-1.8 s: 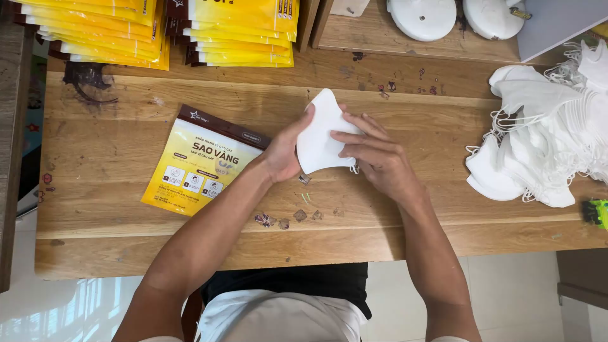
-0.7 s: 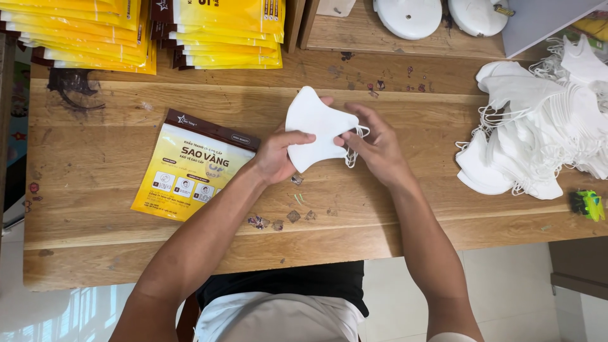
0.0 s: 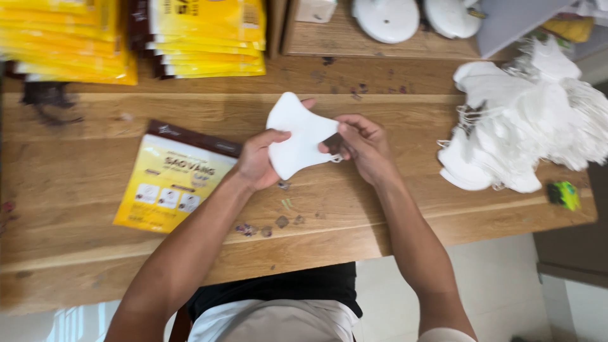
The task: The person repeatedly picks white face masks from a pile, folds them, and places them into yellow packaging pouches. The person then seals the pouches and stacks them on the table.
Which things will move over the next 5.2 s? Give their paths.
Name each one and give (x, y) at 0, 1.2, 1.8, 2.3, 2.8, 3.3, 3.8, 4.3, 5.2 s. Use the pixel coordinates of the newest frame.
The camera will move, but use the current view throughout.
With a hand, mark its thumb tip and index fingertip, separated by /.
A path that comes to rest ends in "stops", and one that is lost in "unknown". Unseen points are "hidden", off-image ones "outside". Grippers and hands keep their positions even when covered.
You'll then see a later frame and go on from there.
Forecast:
stack of white face masks: (298, 136) (283, 129) (299, 136) (290, 131) (288, 130) (288, 131) (286, 126) (289, 132) (296, 140)
white face mask: hidden (507, 91) (517, 54) (365, 91) (295, 123) (290, 128) hidden hidden hidden
left hand: (293, 128)/(314, 109) (288, 112)/(302, 103) (301, 119)/(317, 108) (264, 97)/(308, 103) (261, 92)/(305, 99) (246, 86)/(304, 96) (286, 132)/(294, 97) (292, 150)/(302, 107) (300, 148)/(314, 117)
right hand: (342, 125)/(336, 117) (464, 102)/(478, 99) (545, 64)/(543, 63) (403, 94)/(407, 92) (327, 144)/(323, 144) (321, 148)/(318, 152) (330, 142)/(318, 143) (319, 131)/(318, 110) (324, 137)/(316, 120)

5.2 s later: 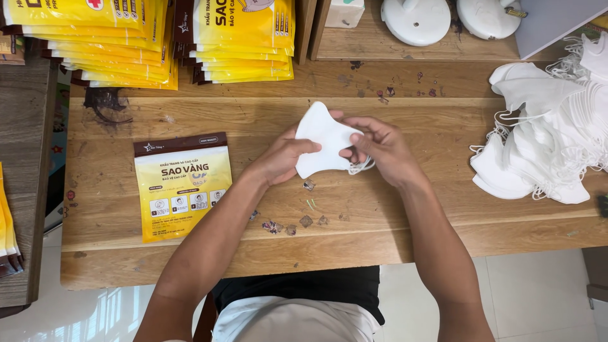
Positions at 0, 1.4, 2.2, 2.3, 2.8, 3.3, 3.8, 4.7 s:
stack of white face masks: (323, 141) (322, 145) (318, 138) (315, 140) (309, 131) (308, 128) (310, 126) (314, 137)
white face mask: (521, 85) (521, 85) (367, 95) (327, 124) (310, 126) (309, 126) hidden hidden
left hand: (327, 148)/(342, 119) (327, 140)/(335, 124) (301, 96)/(339, 112) (301, 94)/(336, 109) (278, 88)/(328, 99) (282, 92)/(330, 97) (315, 119)/(319, 102) (322, 132)/(335, 112)
right hand: (351, 139)/(343, 122) (505, 97)/(514, 92) (401, 113)/(397, 113) (365, 128)/(360, 132) (331, 150)/(325, 152) (328, 152)/(323, 156) (338, 144)/(332, 145) (341, 138)/(342, 122)

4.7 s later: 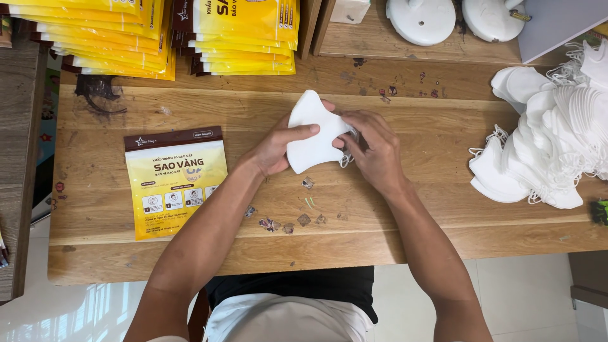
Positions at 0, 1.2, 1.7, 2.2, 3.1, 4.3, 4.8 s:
stack of white face masks: (313, 133) (339, 138) (327, 143) (327, 131) (321, 140) (315, 133) (317, 129)
white face mask: hidden hidden hidden hidden hidden (566, 91) (457, 100)
left hand: (323, 128)/(336, 108) (337, 162)/(355, 123) (330, 125)/(346, 122) (336, 131)/(337, 117) (332, 137)/(339, 116) (318, 131)/(325, 109) (325, 122)/(328, 107)
right hand: (340, 135)/(342, 119) (331, 160)/(339, 152) (348, 133)/(343, 117) (359, 121)/(353, 120) (354, 132)/(350, 119) (529, 98)/(526, 92) (504, 70)/(501, 64)

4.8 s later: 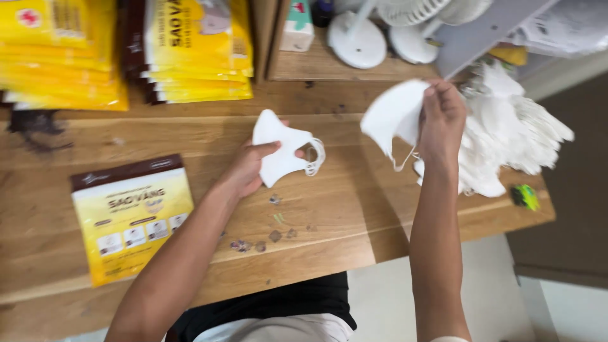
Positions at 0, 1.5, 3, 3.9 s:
stack of white face masks: (279, 148) (286, 171) (286, 163) (281, 154)
white face mask: (397, 114) (290, 167) hidden hidden
left hand: (286, 142)/(287, 127) (280, 131)/(313, 150) (292, 162)/(300, 141) (279, 167)/(294, 126)
right hand: (429, 88)/(426, 84) (303, 140)/(301, 131) (291, 149)/(293, 127) (305, 146)/(302, 149)

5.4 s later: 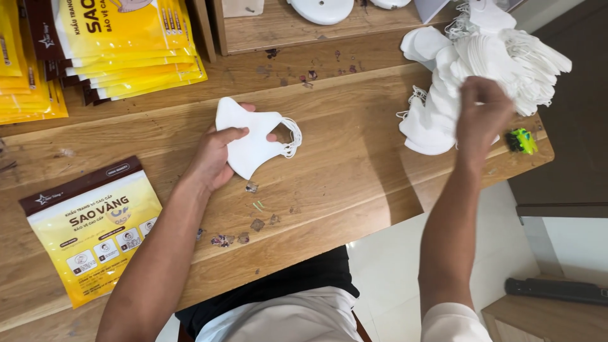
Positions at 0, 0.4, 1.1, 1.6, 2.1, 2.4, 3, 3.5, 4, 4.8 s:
stack of white face masks: (248, 137) (247, 137) (247, 136) (247, 136) (249, 137) (244, 135) (243, 128) (240, 130) (237, 128) (248, 138)
white face mask: hidden hidden hidden (503, 57) (513, 48) (516, 4) (346, 42) (239, 118) (237, 122) hidden
left hand: (251, 132)/(253, 110) (248, 131)/(252, 109) (249, 129)/(252, 109) (249, 128)/(252, 109) (251, 129)/(253, 110) (247, 128)/(249, 109) (198, 90)/(254, 96) (189, 94)/(249, 90) (179, 94)/(245, 88) (250, 154)/(259, 113)
right hand: (468, 84)/(463, 78) (491, 57)/(504, 63) (494, 62)/(490, 68) (488, 61)/(488, 80) (505, 70)/(506, 79) (567, 8)/(546, 19) (375, 65)/(367, 70) (251, 155)/(244, 150) (250, 162)/(242, 160) (272, 128)/(265, 107)

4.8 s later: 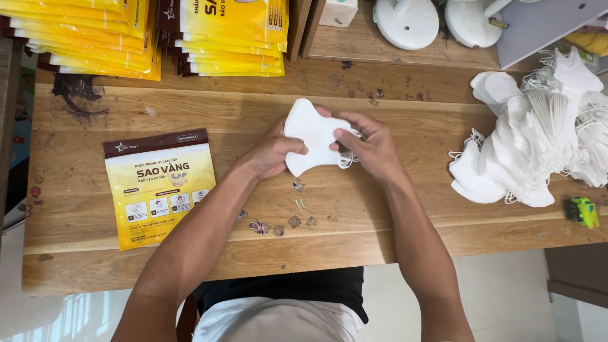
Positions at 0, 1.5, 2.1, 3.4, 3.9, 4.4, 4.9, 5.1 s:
stack of white face masks: (312, 138) (331, 154) (331, 154) (327, 145) (327, 145) (327, 145) (312, 142) (312, 142)
left hand: (310, 153)/(327, 118) (323, 170)/(352, 145) (321, 170)/(349, 144) (321, 157)/(344, 127) (323, 155)/(345, 129) (324, 153)/(345, 130) (318, 134)/(333, 117) (318, 128)/(328, 119)
right hand: (337, 135)/(335, 113) (343, 131)/(343, 125) (343, 132)/(343, 126) (331, 155)/(341, 133) (332, 154)/(343, 135) (334, 154)/(344, 135) (351, 133)/(345, 119) (368, 121)/(360, 107)

